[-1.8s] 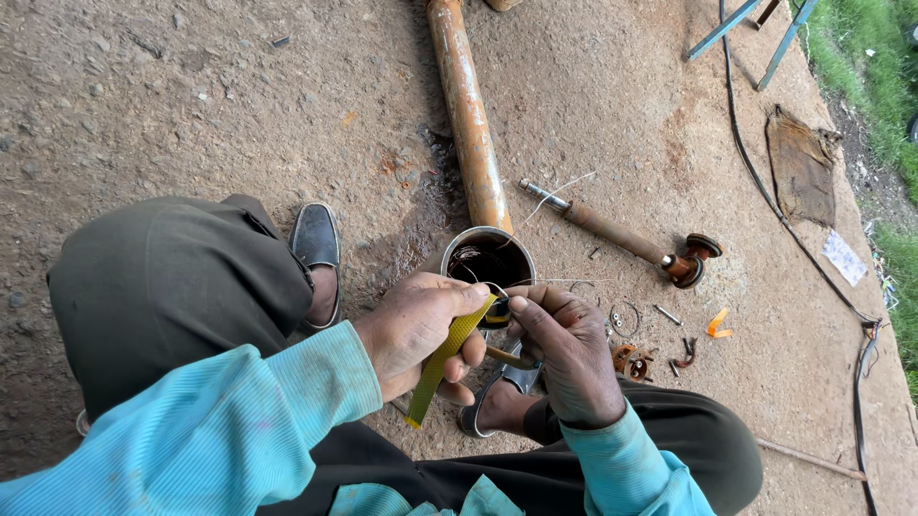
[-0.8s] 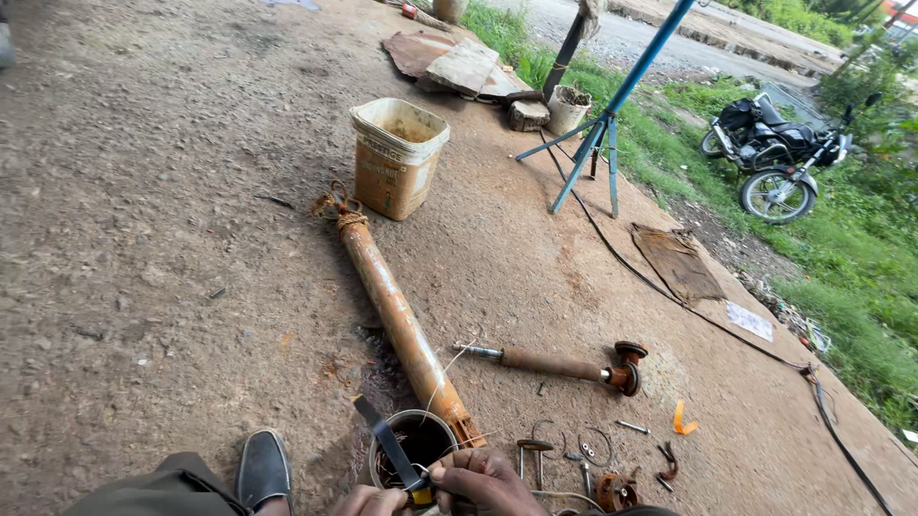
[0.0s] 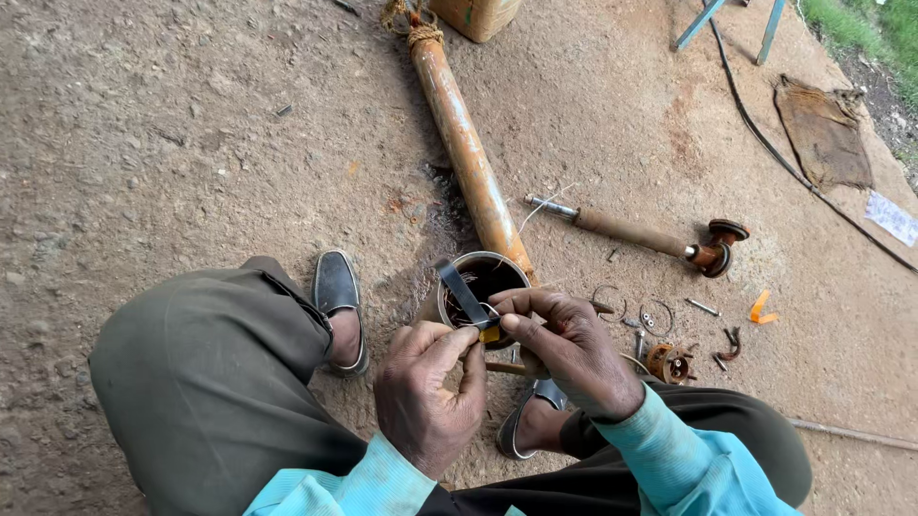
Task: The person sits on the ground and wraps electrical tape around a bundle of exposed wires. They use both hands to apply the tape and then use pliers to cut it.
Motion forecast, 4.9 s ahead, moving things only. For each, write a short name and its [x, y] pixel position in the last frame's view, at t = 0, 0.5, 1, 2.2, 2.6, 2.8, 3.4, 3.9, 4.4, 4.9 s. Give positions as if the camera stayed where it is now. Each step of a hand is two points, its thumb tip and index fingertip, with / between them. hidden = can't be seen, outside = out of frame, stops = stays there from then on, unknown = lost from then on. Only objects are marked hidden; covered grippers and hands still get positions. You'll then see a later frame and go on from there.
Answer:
yellow-backed black tape strip: [469, 300] [469, 308] [466, 307] [510, 312] [510, 317] [509, 320] [492, 322] [477, 323] [493, 309] [486, 314]
cable with bundle of colored wires: [495, 320] [497, 319] [491, 317] [514, 341] [506, 352] [506, 355] [500, 330] [490, 323] stops
left hand: [482, 349]/[474, 326] [478, 354]/[468, 325] [483, 353]/[471, 347] [510, 328]/[491, 338] [509, 323]/[495, 352] [511, 338]/[506, 352] [510, 303]/[514, 312] [507, 302]/[496, 316] [456, 300]/[449, 309] [464, 332]/[479, 321]
right hand: [511, 319]/[493, 307] [509, 325]/[493, 323] [510, 322]/[494, 318] [512, 336]/[490, 332] [516, 336]/[498, 341] [511, 338]/[498, 347] [507, 342]/[508, 348] [498, 339]/[497, 318] [508, 328]/[506, 315] [501, 324]/[499, 311]

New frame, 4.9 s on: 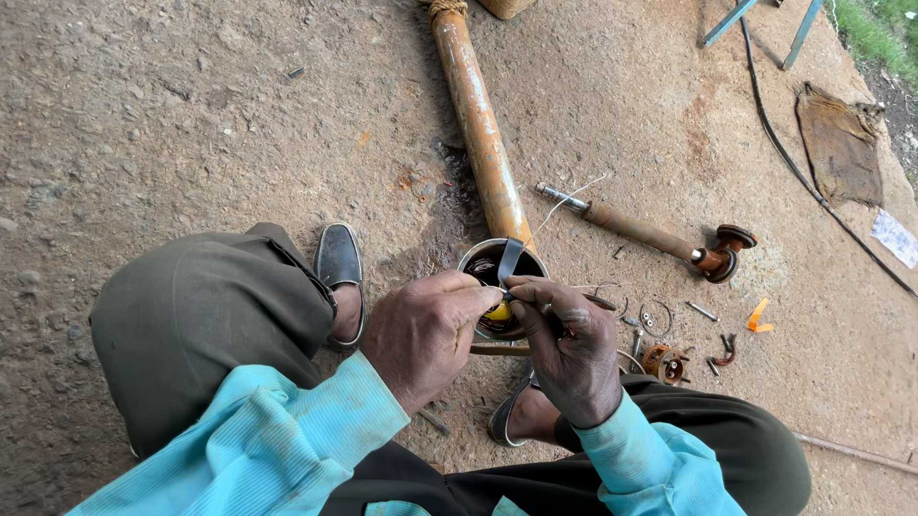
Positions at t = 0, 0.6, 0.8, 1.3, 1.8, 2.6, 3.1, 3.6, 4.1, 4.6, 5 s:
yellow-backed black tape strip: [503, 292] [503, 302] [501, 302] [497, 302] [500, 303] [489, 298] [486, 301] [498, 315] [518, 298] [520, 285] [507, 298]
left hand: [480, 308]/[496, 299] [483, 301]/[493, 286] [484, 300]/[489, 295] [478, 306]/[484, 298] [479, 308]/[494, 291] [473, 299]/[463, 295] [476, 307]/[458, 319] [471, 327]/[457, 336] [533, 276]/[512, 293] [530, 265]/[514, 291] [528, 279]/[506, 247]
right hand: [518, 304]/[518, 290] [524, 313]/[514, 298] [522, 315]/[512, 300] [520, 316]/[513, 299] [524, 312]/[513, 297] [510, 314]/[499, 295] [510, 308]/[506, 293] [515, 308]/[505, 291] [509, 310]/[504, 301] [504, 313]/[519, 299] [513, 311]/[517, 289]

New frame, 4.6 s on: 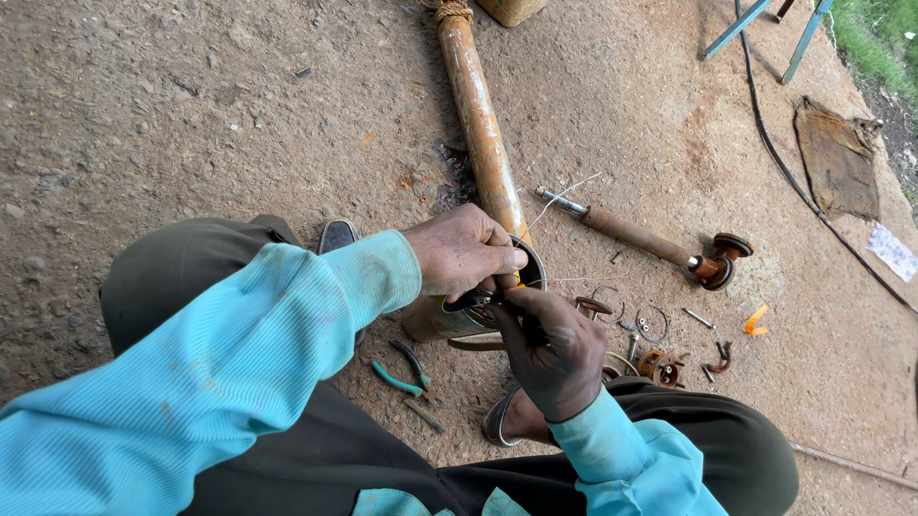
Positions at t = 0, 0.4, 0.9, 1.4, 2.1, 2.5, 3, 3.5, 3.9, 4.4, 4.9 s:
yellow-backed black tape strip: [514, 280] [501, 291] [498, 306] [497, 301] [500, 302] [501, 306] [497, 312] [481, 328] [498, 275] [502, 290] [498, 310]
left hand: [524, 261]/[507, 286] [521, 275]/[501, 243] [482, 302]/[473, 298] [471, 302]/[465, 307] [496, 327]/[485, 294] [513, 335]/[492, 296] [501, 333]/[491, 326] [483, 337]/[496, 332] [493, 285]/[505, 301] [500, 279]/[498, 299] [477, 234]/[469, 197]
right hand: [497, 306]/[512, 292] [506, 305]/[511, 282] [507, 299]/[504, 285] [505, 308]/[504, 296] [514, 314]/[507, 297] [515, 312]/[500, 300] [520, 318]/[501, 307] [521, 317]/[516, 296] [517, 318]/[512, 303] [505, 321]/[507, 297] [509, 305]/[512, 304]

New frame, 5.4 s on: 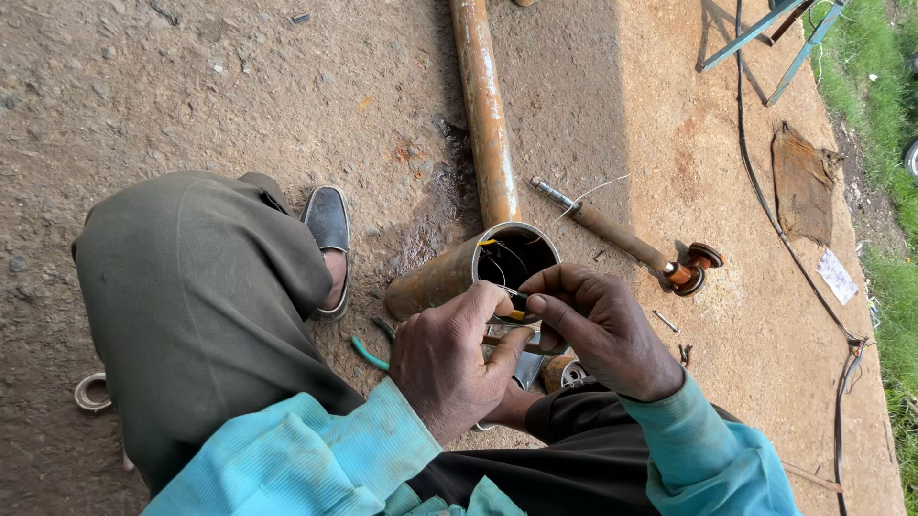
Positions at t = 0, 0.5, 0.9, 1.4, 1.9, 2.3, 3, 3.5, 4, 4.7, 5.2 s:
yellow-backed black tape strip: [516, 310] [496, 315] [463, 298] [470, 315] [509, 297] [510, 308] [507, 309] [509, 275] [499, 269] [476, 321] [466, 317]
left hand: [528, 333]/[502, 309] [505, 329]/[506, 309] [499, 264]/[517, 277] [522, 260]/[512, 284] [488, 286]/[483, 282] [501, 296]/[489, 289] [512, 309]/[496, 283] [495, 292]/[487, 276] [512, 306]/[488, 285] [504, 296]/[487, 318] [490, 309]/[485, 318]
right hand: [535, 300]/[519, 293] [533, 293]/[522, 285] [530, 302]/[523, 291] [516, 313]/[510, 287] [517, 291]/[516, 287] [517, 292]/[507, 290] [521, 290]/[508, 291] [531, 272]/[517, 277] [527, 281]/[509, 277] [514, 307]/[506, 286] [505, 310]/[499, 289]

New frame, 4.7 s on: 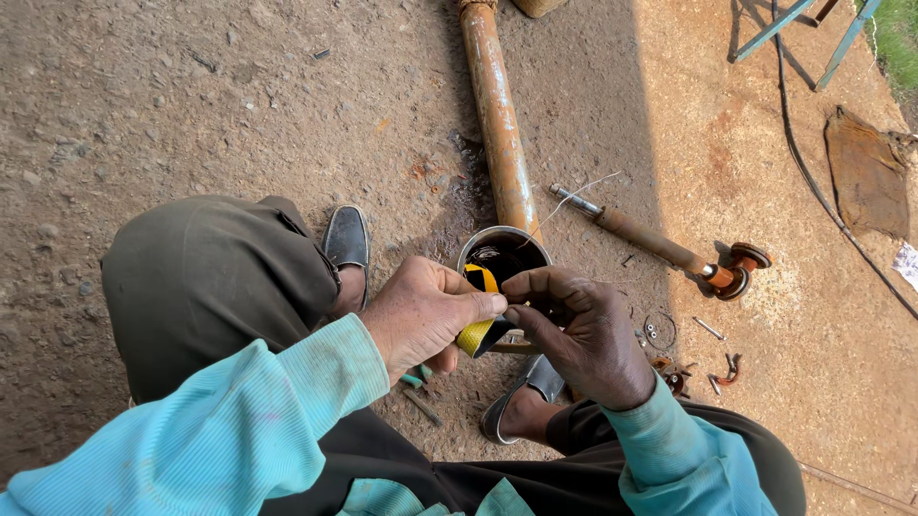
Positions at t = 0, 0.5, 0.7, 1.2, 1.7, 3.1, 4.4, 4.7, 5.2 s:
yellow-backed black tape strip: [478, 327] [471, 323] [489, 293] [211, 103] [122, 275] [128, 377] stops
white tape roll: [141, 399] [141, 399] [141, 399] [141, 399] [141, 399] [141, 399] hidden [476, 204] [572, 329]
cable with bundle of colored wires: [511, 307] [501, 306] [502, 303] [516, 298] [598, 266] [660, 269] [604, 327] [624, 302] [633, 292]
left hand: [501, 301]/[487, 324] [491, 314]/[487, 324] [490, 310]/[471, 322] [189, 53]/[201, 73] [152, 288]/[147, 281] [280, 393]/[281, 376] unknown
right hand: [512, 312]/[505, 292] [503, 315]/[497, 295] [508, 310]/[502, 297] [512, 315]/[519, 280] [607, 255]/[605, 261] [649, 273]/[653, 272] [583, 349]/[565, 334] [638, 314]/[618, 307] [639, 309]/[654, 315]

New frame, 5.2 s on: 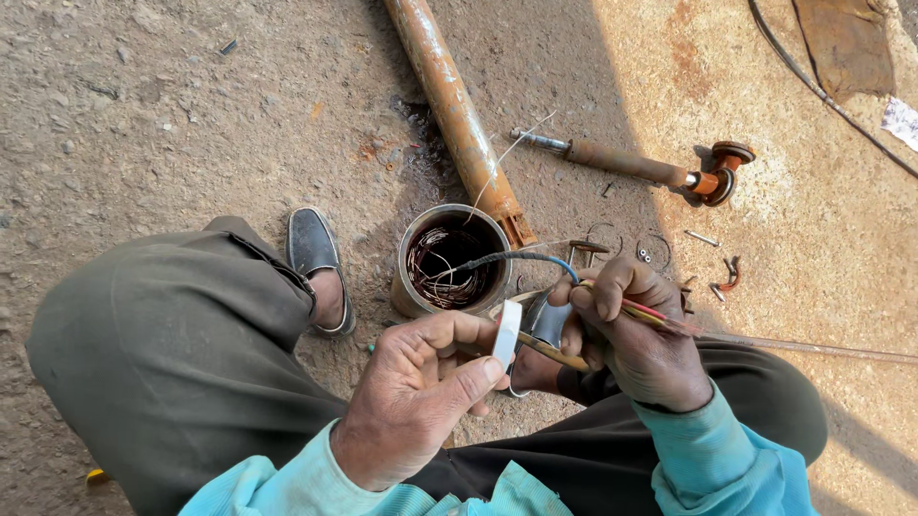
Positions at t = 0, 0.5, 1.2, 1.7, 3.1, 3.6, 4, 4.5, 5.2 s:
white tape roll: [506, 337] [529, 321] [516, 325] [533, 323] [536, 255] [519, 337] [515, 256] [515, 315] [495, 318]
cable with bundle of colored wires: [574, 277] [572, 312] [574, 312] [572, 310] [565, 311] [575, 304] [578, 326] [586, 307] [578, 301]
left hand: [494, 369]/[511, 343] [539, 352]/[546, 328] [537, 355]/[532, 329] [524, 336]/[539, 322] [556, 291]/[544, 286] [545, 341]/[513, 303] [553, 281]/[527, 298] [540, 349]/[511, 305] [531, 325]/[494, 294]
right hand: [584, 295]/[600, 300] [554, 327]/[555, 310] [550, 321]/[548, 307] [560, 322]/[556, 274] [548, 313]/[551, 306] [556, 299]/[548, 303] [535, 309]/[537, 301] [547, 295]/[536, 297] [538, 282]/[527, 285]

